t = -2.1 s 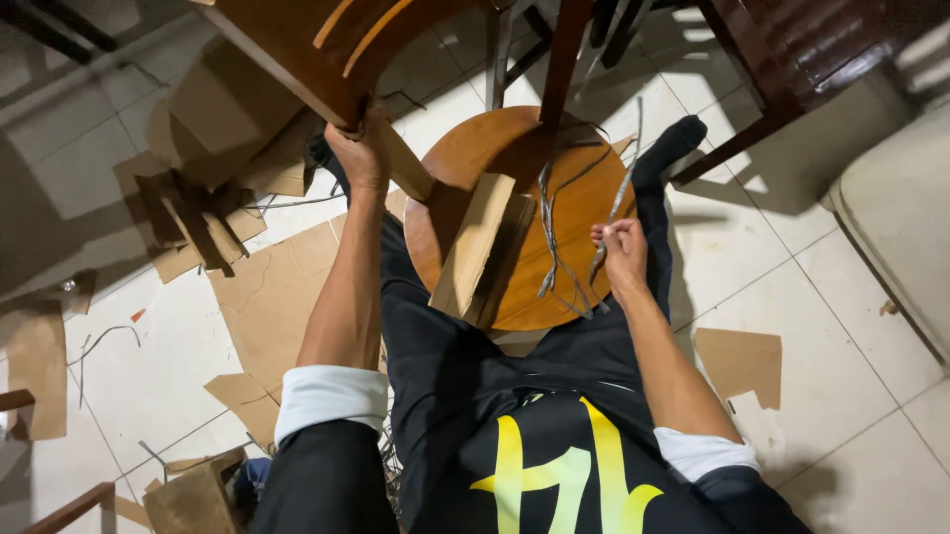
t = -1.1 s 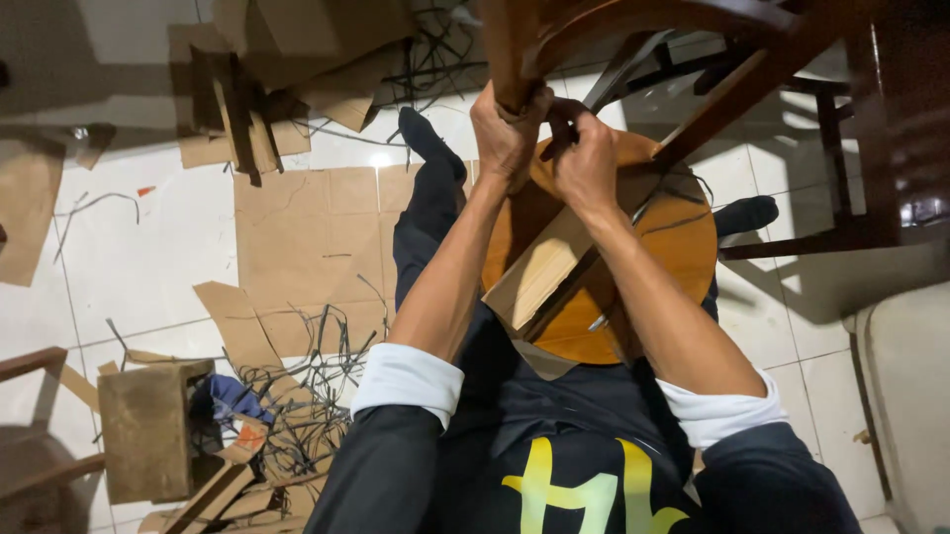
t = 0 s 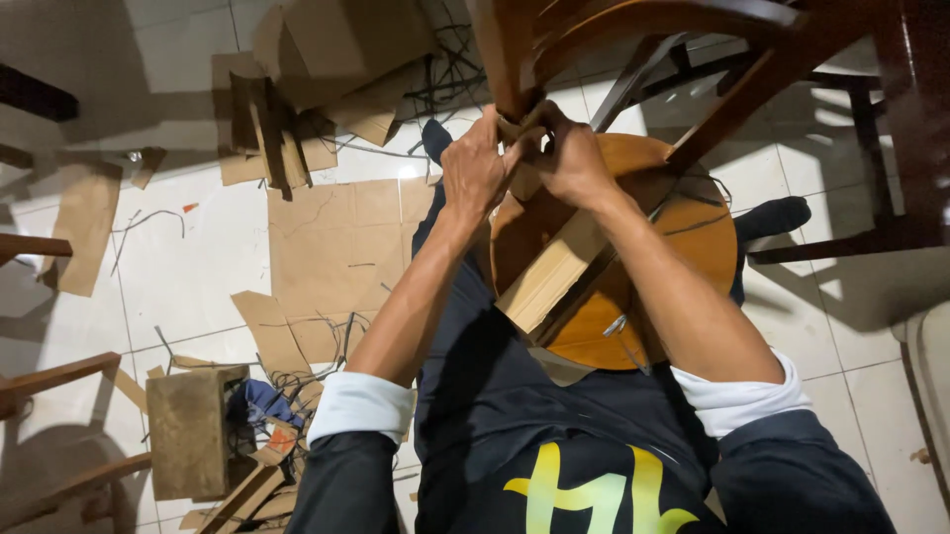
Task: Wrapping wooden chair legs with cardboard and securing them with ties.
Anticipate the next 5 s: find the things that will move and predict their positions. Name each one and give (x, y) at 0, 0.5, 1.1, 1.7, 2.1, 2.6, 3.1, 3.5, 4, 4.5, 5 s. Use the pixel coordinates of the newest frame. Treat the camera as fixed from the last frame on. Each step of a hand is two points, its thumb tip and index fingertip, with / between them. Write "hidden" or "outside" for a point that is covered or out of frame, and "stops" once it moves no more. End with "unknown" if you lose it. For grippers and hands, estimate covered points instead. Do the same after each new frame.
grey plastic tie strip: (520, 136) (515, 127) (525, 179) (548, 183) (535, 174) (529, 174) (524, 151) (528, 149) (510, 150) (507, 152) (514, 155)
left hand: (535, 134)/(502, 135) (511, 143)/(501, 151) (515, 156)/(515, 176) (540, 171)/(544, 174) (529, 172)/(526, 165) (516, 153)/(515, 147) (522, 164)/(517, 151) (515, 155)/(516, 160) (510, 153)/(513, 166) (513, 152)/(512, 174) (513, 160)/(510, 172)
right hand: (529, 155)/(529, 131) (558, 148)/(562, 151) (526, 199)/(517, 200) (544, 200)/(548, 195) (537, 179)/(536, 183) (526, 176)/(522, 172) (512, 142)/(527, 142) (535, 150)/(540, 157) (506, 158)/(508, 161) (507, 160)/(506, 159) (513, 152)/(516, 158)

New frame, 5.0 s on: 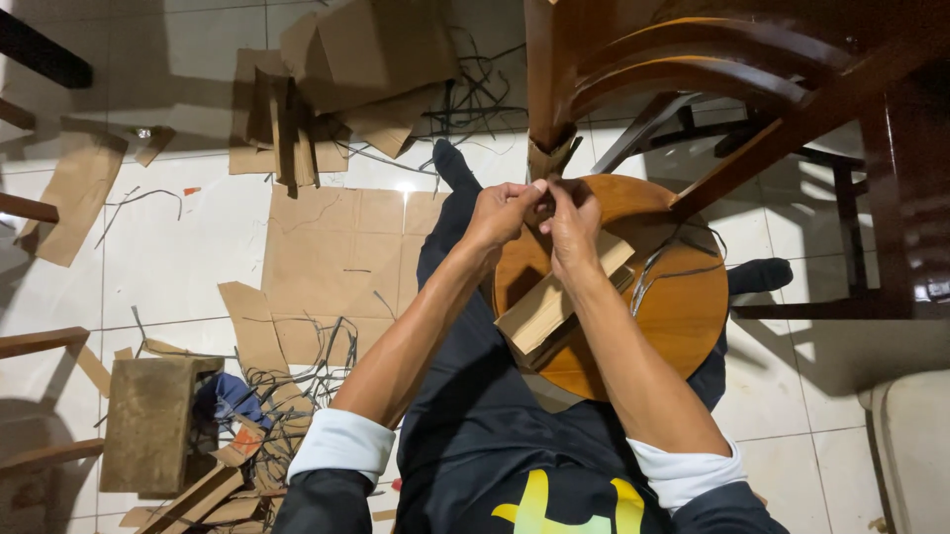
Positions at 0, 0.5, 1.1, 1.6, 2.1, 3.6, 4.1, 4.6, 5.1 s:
left hand: (543, 185)/(537, 196) (549, 196)/(538, 193) (554, 199)/(545, 191) (558, 205)/(556, 189) (552, 212)/(556, 195) (546, 206)/(552, 187) (558, 215)/(562, 192) (545, 210)/(552, 191) (544, 213)/(549, 190)
right hand: (545, 178)/(546, 184) (551, 188)/(560, 182) (551, 182)/(565, 184) (569, 185)/(572, 179) (573, 192)/(573, 182) (556, 184)/(556, 185) (563, 181)/(561, 177) (553, 190)/(553, 190) (561, 188)/(563, 195)

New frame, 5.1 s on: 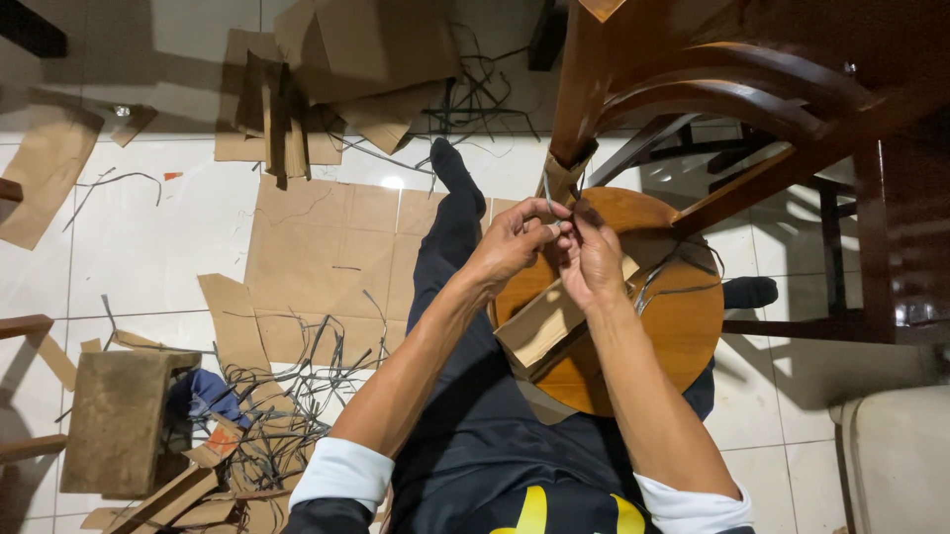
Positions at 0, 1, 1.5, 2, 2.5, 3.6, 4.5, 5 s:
grey plastic tie strip: (555, 208) (565, 180) (563, 176) (566, 198) (565, 210) (562, 204) (568, 201) (565, 189)
left hand: (555, 232)/(562, 209) (517, 197)/(518, 183) (548, 186)/(541, 187) (553, 193)/(550, 190) (568, 200)/(556, 195) (564, 198)/(557, 194) (566, 197)/(561, 187) (553, 193)/(528, 190)
right hand: (572, 206)/(573, 213) (634, 184)/(648, 165) (593, 187)/(582, 197) (572, 216)/(564, 216) (581, 217)/(592, 207) (574, 204)/(576, 198) (565, 208)/(566, 197) (575, 197)/(580, 194)

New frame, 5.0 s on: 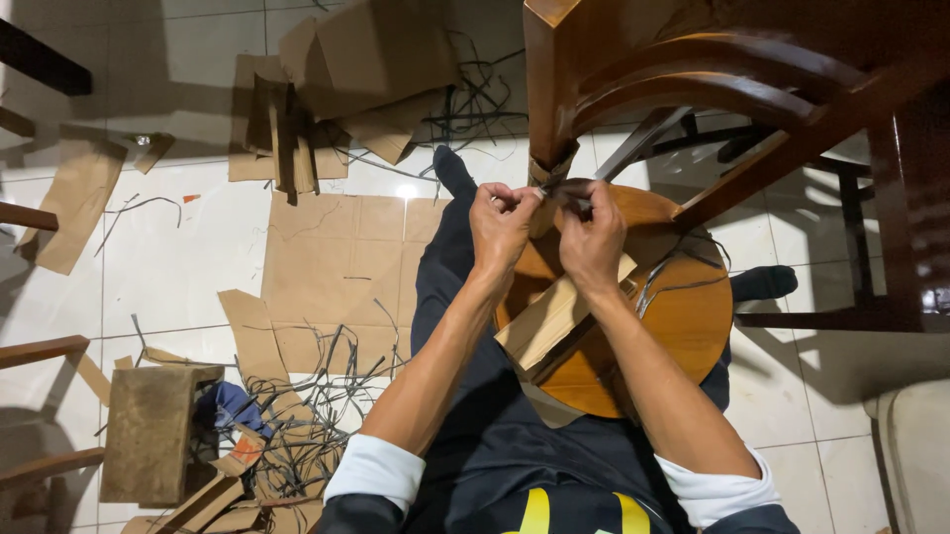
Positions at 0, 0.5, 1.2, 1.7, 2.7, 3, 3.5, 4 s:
grey plastic tie strip: (549, 191) (566, 186) (569, 194) stops
grey plastic tie strip: (647, 291) (647, 291) (647, 291) (667, 329) (675, 322) (689, 328) (662, 322) (618, 326)
folded cardboard strips: (558, 319) (558, 319) (558, 319) (603, 325) (583, 327) (583, 327) (577, 326) (567, 315)
left hand: (539, 196)/(514, 194) (534, 199)/(509, 201) (544, 264)/(527, 248) (592, 371)/(568, 303) (569, 343)/(558, 317) (573, 352)/(554, 314) (560, 346)/(536, 303) (614, 320)/(619, 310)
right hand: (560, 199)/(565, 196) (593, 191)/(588, 188) (644, 270)/(665, 248) (641, 338)/(649, 325) (670, 338)/(671, 336) (679, 340)/(680, 339) (657, 331)/(655, 327) (615, 341)/(616, 334)

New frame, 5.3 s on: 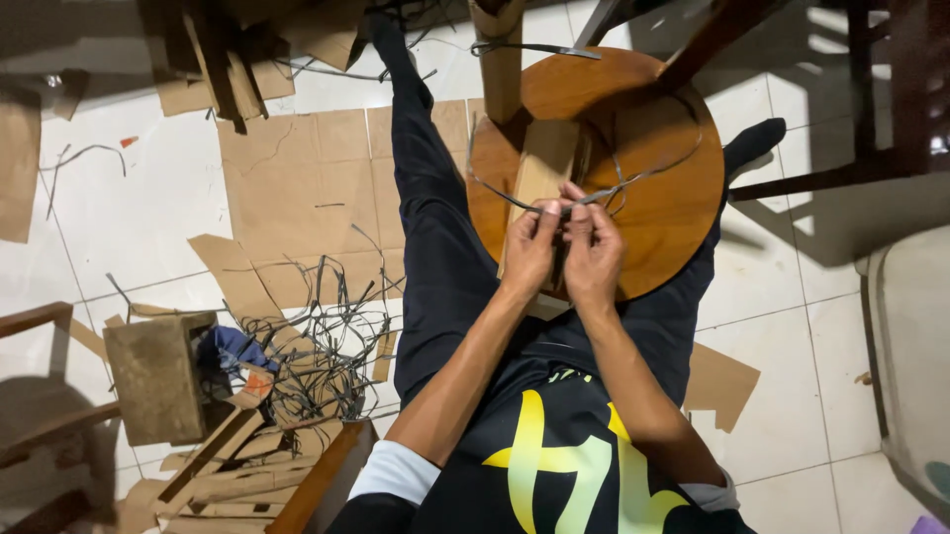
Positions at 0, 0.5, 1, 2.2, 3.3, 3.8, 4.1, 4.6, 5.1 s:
grey plastic tie strip: (561, 206) (571, 115) (525, 103) (484, 95) (493, 109) (494, 101) (497, 97) (494, 83) (486, 85)
left hand: (555, 204)/(568, 201) (503, 98)/(472, 51) (492, 103)/(481, 55) (458, 95)/(470, 88) (492, 133)/(487, 120) (473, 106)/(479, 112) (484, 99)/(490, 106) (489, 87)/(493, 88) (486, 92)/(490, 100)
right hand: (580, 201)/(561, 196) (579, 86)/(582, 81) (497, 75)/(493, 55) (547, 113)/(541, 107) (508, 102)/(515, 99) (508, 86)/(525, 78) (507, 98)/(506, 84) (499, 86)/(499, 86) (497, 89)/(491, 87)

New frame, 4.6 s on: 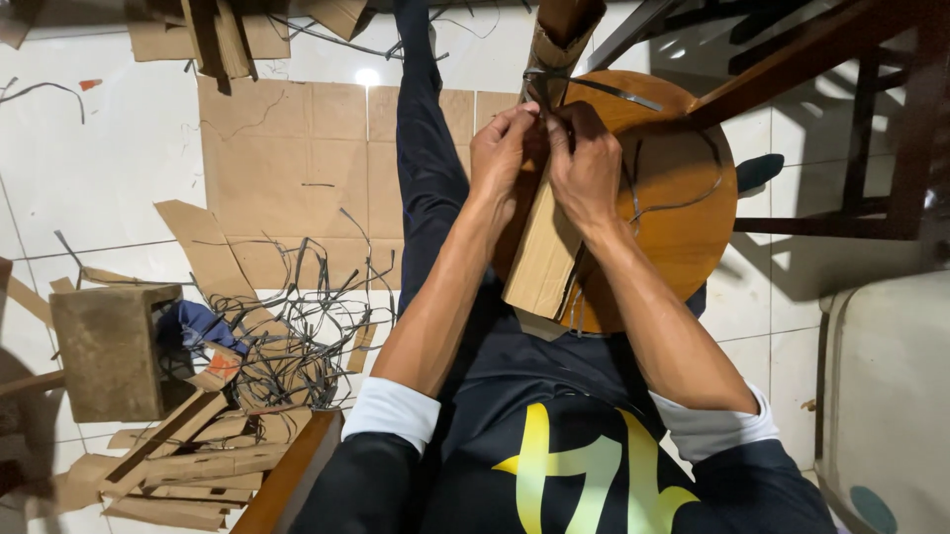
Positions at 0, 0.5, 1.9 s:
left hand: (532, 109)/(535, 109) (530, 116)/(533, 125) (521, 112)/(506, 144)

